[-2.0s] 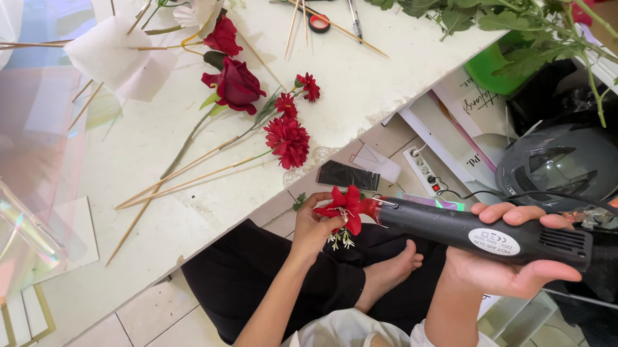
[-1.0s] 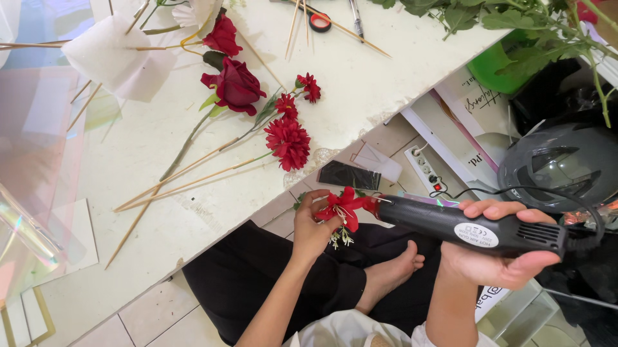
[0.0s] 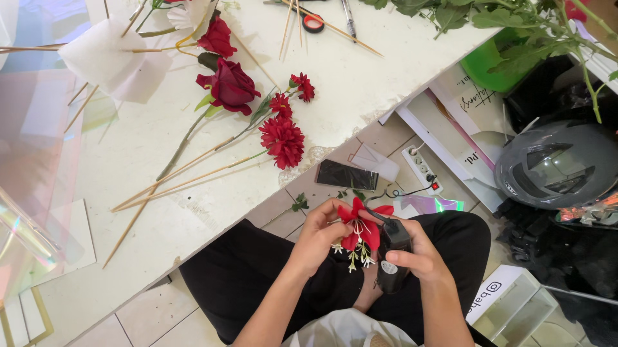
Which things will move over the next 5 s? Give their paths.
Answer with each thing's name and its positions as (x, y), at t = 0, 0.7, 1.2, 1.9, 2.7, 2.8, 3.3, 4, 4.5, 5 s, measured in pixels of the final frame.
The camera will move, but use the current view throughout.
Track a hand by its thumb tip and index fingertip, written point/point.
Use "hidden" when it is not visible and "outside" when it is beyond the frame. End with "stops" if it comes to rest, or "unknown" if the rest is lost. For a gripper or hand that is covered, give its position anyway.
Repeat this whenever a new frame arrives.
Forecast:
red artificial lily with white sprigs: (359, 226) (354, 224) (347, 216) (344, 215) (342, 214) (342, 214) (345, 216) (337, 206) (342, 212) (342, 206)
left hand: (353, 231)/(356, 221) (356, 219)/(354, 222) (345, 209)/(347, 214) (345, 213)/(343, 217) (337, 210)/(335, 216) (337, 210)/(335, 215) (343, 210)/(342, 218) (331, 206)/(334, 210) (330, 206)/(331, 216) (338, 214)/(337, 202)
right hand: (383, 269)/(366, 229) (390, 265)/(368, 221) (398, 254)/(368, 202) (397, 268)/(365, 231) (389, 262)/(368, 220) (386, 264)/(367, 221) (377, 263)/(366, 214) (382, 264)/(361, 215) (404, 255)/(363, 213) (407, 265)/(377, 226)

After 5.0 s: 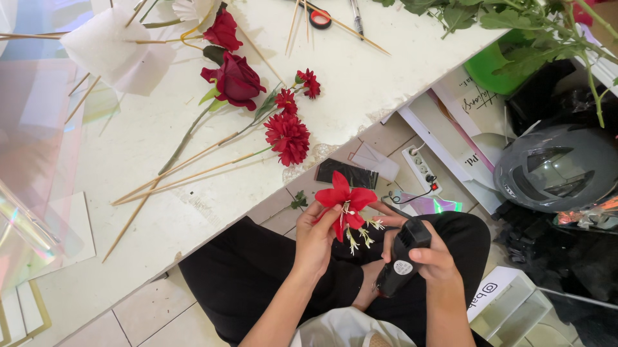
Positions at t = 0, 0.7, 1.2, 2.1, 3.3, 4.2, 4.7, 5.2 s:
red artificial lily with white sprigs: (346, 204) (383, 230) (383, 242) (388, 244) (386, 240) (379, 237) (379, 239) (366, 249)
black hot air gun: (404, 258) (410, 241) (413, 241) (413, 238) (410, 230) (404, 228) (402, 223) (384, 229)
left hand: (342, 212)/(341, 200) (363, 235)/(365, 215) (375, 248)/(377, 228) (370, 242)/(375, 229) (363, 242)/(362, 239) (373, 253)/(362, 224) (356, 244)/(360, 221) (362, 250)/(366, 224)
right hand: (410, 265)/(381, 226) (408, 258)/(400, 218) (410, 264)/(396, 238) (410, 258)/(397, 227) (410, 232)/(407, 220) (407, 222)/(402, 221) (391, 224)/(395, 230) (389, 252)/(372, 224)

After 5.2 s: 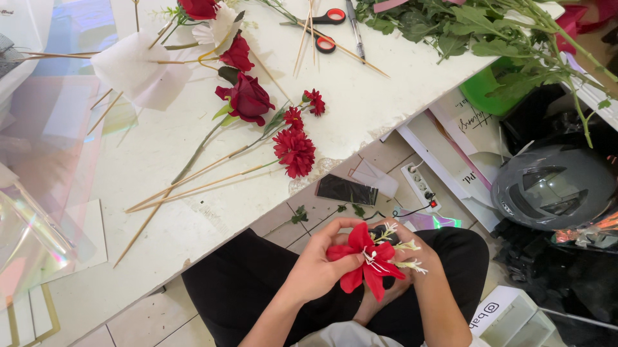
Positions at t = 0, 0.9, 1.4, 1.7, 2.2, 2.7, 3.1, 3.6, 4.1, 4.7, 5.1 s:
red artificial lily with white sprigs: (368, 258) (346, 233) (344, 238) (343, 239) (344, 236) (349, 238) (352, 242) (351, 245) (353, 252) (343, 237) (333, 227)
black hot air gun: (384, 242) (391, 253) (391, 261) (392, 262) (395, 264) (399, 260) (393, 259) (393, 258) (396, 255) (410, 251) (466, 238)
left hand: (364, 259)/(368, 234) (342, 237)/(337, 227) (347, 241)/(341, 226) (347, 244)/(343, 231) (346, 239)/(336, 231) (344, 242)/(341, 227) (345, 245)/(349, 230) (346, 246)/(353, 231) (351, 255)/(356, 236) (340, 243)/(338, 230) (331, 235)/(325, 223)
right hand: (389, 264)/(372, 237) (378, 271)/(371, 234) (402, 261)/(366, 226) (409, 256)/(367, 222) (407, 262)/(373, 225) (386, 282)/(366, 247) (379, 279)/(359, 240) (382, 280)/(363, 246) (388, 271)/(364, 231) (428, 250)/(402, 208) (543, 258)/(528, 224)

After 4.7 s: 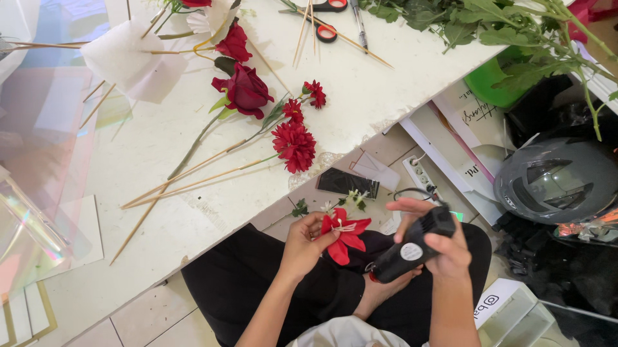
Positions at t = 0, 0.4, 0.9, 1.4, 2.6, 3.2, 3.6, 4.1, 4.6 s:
red artificial lily with white sprigs: (343, 232) (334, 222) (337, 224) (336, 225) (359, 224) (357, 229) (355, 217) (348, 215) (348, 214)
black hot air gun: (411, 247) (470, 235) (451, 227) (449, 228) (405, 260) (393, 279) (399, 276) (394, 282) (405, 275)
left hand: (341, 238)/(338, 224) (331, 229)/(325, 218) (336, 232)/(329, 220) (334, 232)/(326, 214) (355, 227)/(354, 211) (356, 231)/(355, 218) (350, 221)/(345, 206) (346, 219)/(339, 207) (346, 221)/(337, 204)
right hand: (430, 247)/(404, 204) (550, 256)/(534, 220) (522, 250)/(504, 221) (518, 250)/(501, 221) (406, 253)/(385, 222) (424, 244)/(378, 217) (417, 266)/(385, 233) (417, 264)/(373, 234) (432, 262)/(390, 229)

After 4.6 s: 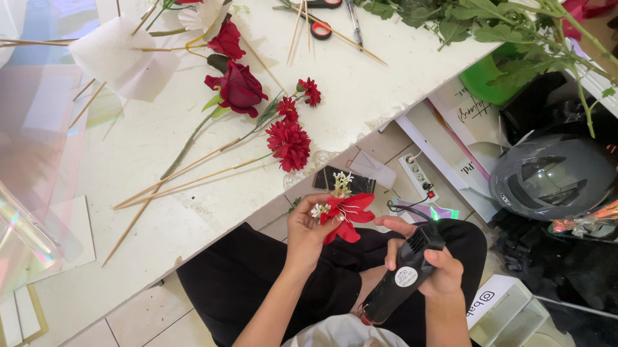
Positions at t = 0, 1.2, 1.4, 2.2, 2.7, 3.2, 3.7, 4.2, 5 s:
red artificial lily with white sprigs: (345, 214) (354, 239) (353, 240) (354, 246) (351, 230) (346, 231) (342, 230) (344, 231) (347, 235)
black hot air gun: (403, 274) (397, 256) (398, 255) (398, 257) (397, 257) (395, 256) (498, 255) (481, 246) (424, 261)
left hand: (343, 221)/(334, 204) (351, 236)/(344, 224) (351, 238)/(348, 224) (353, 244)/(352, 227) (347, 227)/(348, 226) (346, 229)/(344, 229) (341, 227)/(340, 230) (340, 229)/(338, 233) (344, 234)/(342, 226)
right hand: (429, 261)/(388, 228) (381, 276)/(371, 235) (384, 278)/(369, 237) (398, 271)/(372, 223) (398, 267)/(385, 214) (391, 263)/(378, 214) (617, 302)/(578, 244) (577, 289)/(550, 238) (428, 262)/(401, 238)

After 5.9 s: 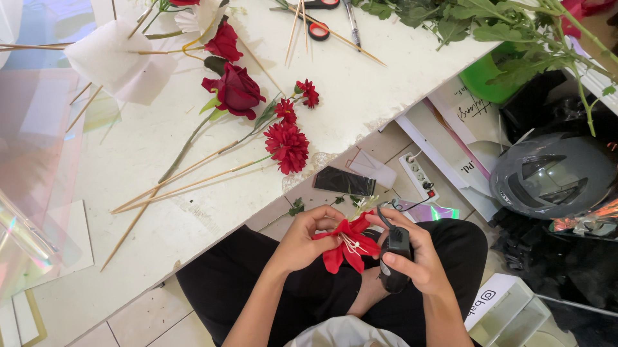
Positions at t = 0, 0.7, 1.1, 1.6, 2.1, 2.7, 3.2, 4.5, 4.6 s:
red artificial lily with white sprigs: (348, 241) (344, 236) (347, 251) (353, 216) (360, 223) (363, 223) (357, 228) (343, 218) (343, 218)
black hot air gun: (396, 258) (407, 253) (380, 254) (397, 259) (403, 268) (409, 269) (408, 270) (402, 265) (402, 264)
left hand: (343, 244)/(346, 232) (337, 236)/(339, 226) (338, 248)/(345, 232) (318, 214)/(331, 199) (346, 228)/(350, 216) (345, 233)/(351, 222) (345, 229)/(356, 219) (338, 213)/(343, 224) (338, 212)/(345, 219)
right hand: (384, 261)/(376, 257) (409, 257)/(393, 214) (365, 274)/(352, 239) (395, 243)/(378, 211) (420, 245)/(384, 219) (421, 245)/(384, 218) (419, 250)/(382, 224) (403, 249)/(375, 223) (404, 248)/(376, 226)

